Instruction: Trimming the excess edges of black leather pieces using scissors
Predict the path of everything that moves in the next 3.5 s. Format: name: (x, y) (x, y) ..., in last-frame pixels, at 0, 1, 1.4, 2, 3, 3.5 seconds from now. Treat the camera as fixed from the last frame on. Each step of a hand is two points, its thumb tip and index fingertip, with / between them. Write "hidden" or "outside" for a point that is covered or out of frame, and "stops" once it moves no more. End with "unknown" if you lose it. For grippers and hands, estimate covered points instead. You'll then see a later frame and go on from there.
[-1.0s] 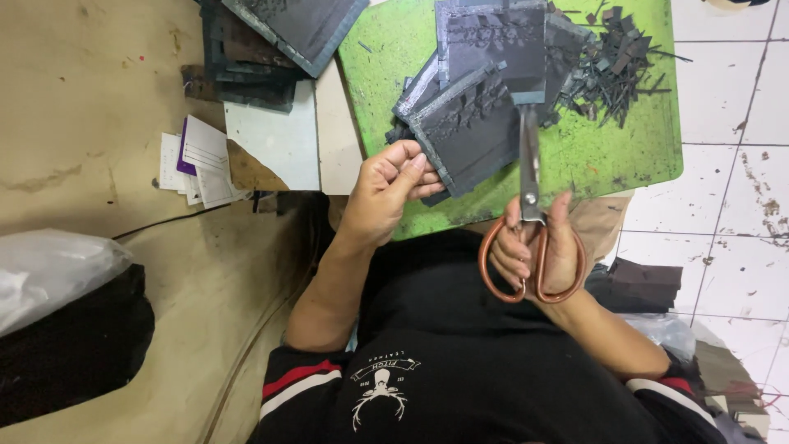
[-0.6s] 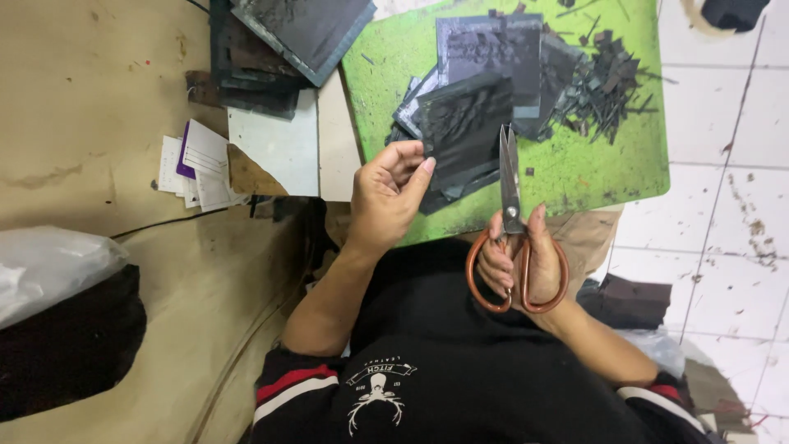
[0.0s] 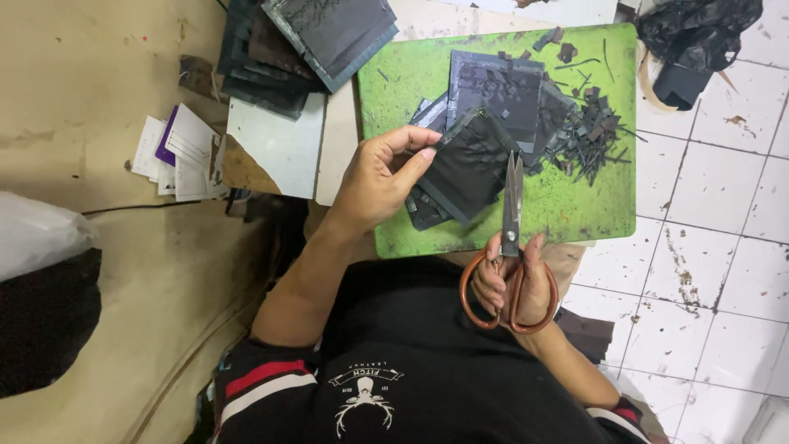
copper-handled scissors: (510, 249) (515, 243) (516, 243) (521, 237) (566, 187) (536, 175)
black leather piece: (469, 165) (423, 101) (329, 6) (350, 18) stops
left hand: (432, 153)/(443, 140) (385, 93)/(385, 88) (297, 37)/(269, 29) (523, 177)/(496, 121) (515, 121)/(507, 123) (512, 122)/(503, 122)
right hand: (544, 236)/(491, 252) (542, 229)/(496, 244) (539, 230)/(494, 249) (549, 223)/(499, 238) (538, 216)/(563, 201) (531, 199)/(549, 170)

